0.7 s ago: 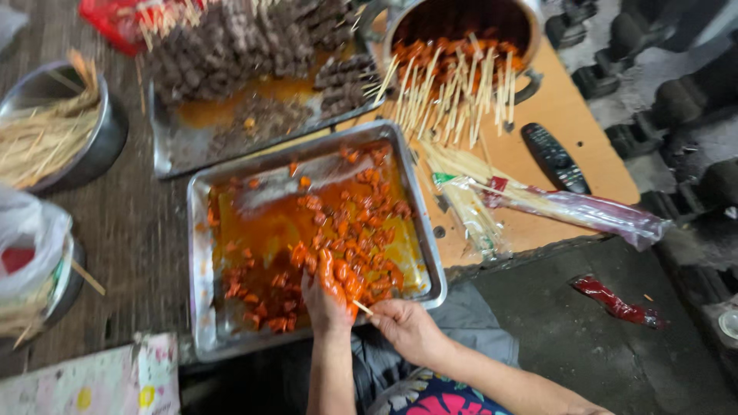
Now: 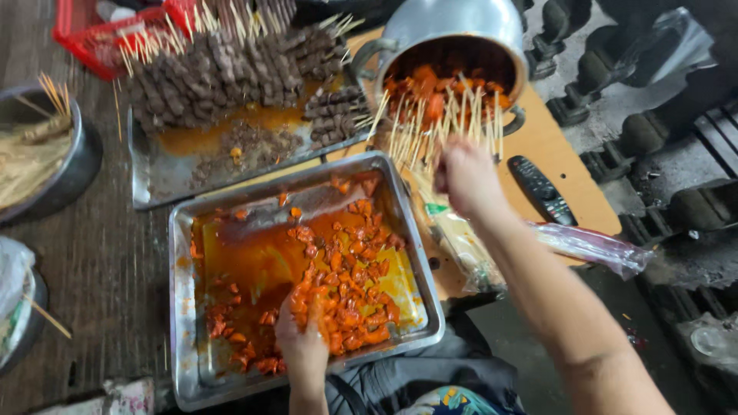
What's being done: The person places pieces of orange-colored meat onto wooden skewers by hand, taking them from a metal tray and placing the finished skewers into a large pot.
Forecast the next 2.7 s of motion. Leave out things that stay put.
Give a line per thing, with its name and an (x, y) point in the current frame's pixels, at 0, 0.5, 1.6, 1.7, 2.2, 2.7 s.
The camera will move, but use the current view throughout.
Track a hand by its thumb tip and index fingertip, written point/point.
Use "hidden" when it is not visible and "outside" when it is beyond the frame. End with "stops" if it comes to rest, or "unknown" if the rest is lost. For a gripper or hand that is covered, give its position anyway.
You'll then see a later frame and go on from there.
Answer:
bare wooden skewer: hidden hidden hidden hidden (404, 219) (416, 280)
left hand: (311, 304)/(301, 285) (289, 308)/(275, 290) (310, 309)/(300, 297) (310, 310)/(301, 298) (314, 312)/(305, 295) (340, 262)/(342, 249)
right hand: (443, 154)/(438, 161) (437, 132)/(441, 116) (469, 198)/(465, 195) (471, 199)/(467, 196) (407, 228)/(400, 217) (416, 274)/(409, 271)

